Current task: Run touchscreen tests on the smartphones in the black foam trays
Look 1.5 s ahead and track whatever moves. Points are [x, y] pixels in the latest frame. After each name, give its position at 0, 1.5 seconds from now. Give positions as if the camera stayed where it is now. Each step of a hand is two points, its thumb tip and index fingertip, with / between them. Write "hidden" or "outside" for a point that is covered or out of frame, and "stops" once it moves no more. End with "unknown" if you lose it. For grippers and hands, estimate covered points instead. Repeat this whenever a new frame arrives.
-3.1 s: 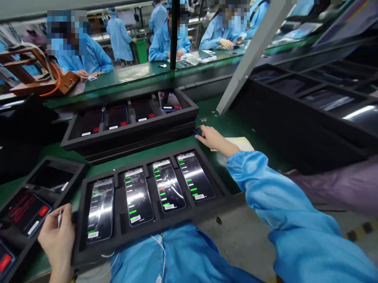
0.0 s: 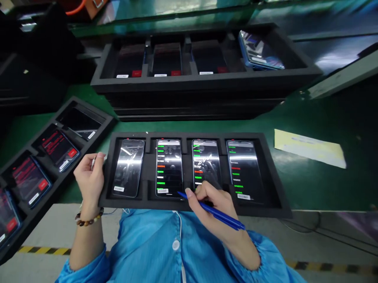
blue stylus pen: [211, 211] [149, 205]
right hand: [186, 191]/[202, 206] [136, 195]/[147, 203]

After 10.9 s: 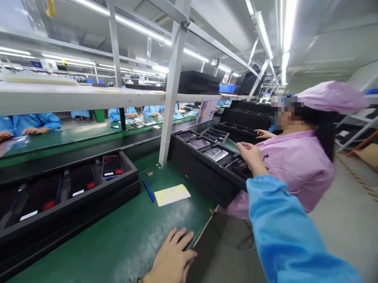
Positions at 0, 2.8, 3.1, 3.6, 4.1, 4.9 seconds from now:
black foam tray of phones with red test screens: [62, 191] [54, 209] outside outside outside outside
blue-edged smartphone with red test screen: [112, 166] [105, 173] [128, 243] [127, 249] [132, 243] [132, 244]
left hand: [196, 264]/[199, 259] outside unknown

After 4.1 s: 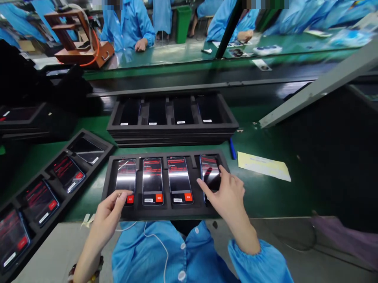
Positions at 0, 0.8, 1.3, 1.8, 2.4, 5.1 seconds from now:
white cable: [130, 228] [113, 214] stops
left hand: [130, 193]/[133, 195] [186, 221]/[190, 225] [84, 193]/[90, 188] [127, 184]/[114, 173] [131, 183]/[120, 170] [159, 186]/[143, 177]
right hand: [202, 179]/[219, 167] [201, 179]/[220, 167] [202, 179]/[221, 165] [204, 179]/[219, 172] [183, 183]/[188, 162] outside/[187, 264]

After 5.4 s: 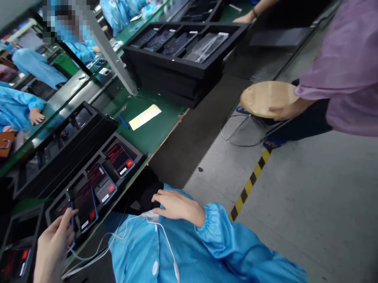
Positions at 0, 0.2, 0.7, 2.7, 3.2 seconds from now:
white cable: [97, 250] [97, 250] [130, 223] [141, 188] [141, 188]
blue-edged smartphone with red test screen: [120, 159] [120, 159] [123, 160] [132, 162] [133, 163]
right hand: [155, 211]/[153, 203] [146, 212]/[143, 209] [102, 149]/[109, 150] [104, 149]/[115, 153] [107, 149]/[116, 153]

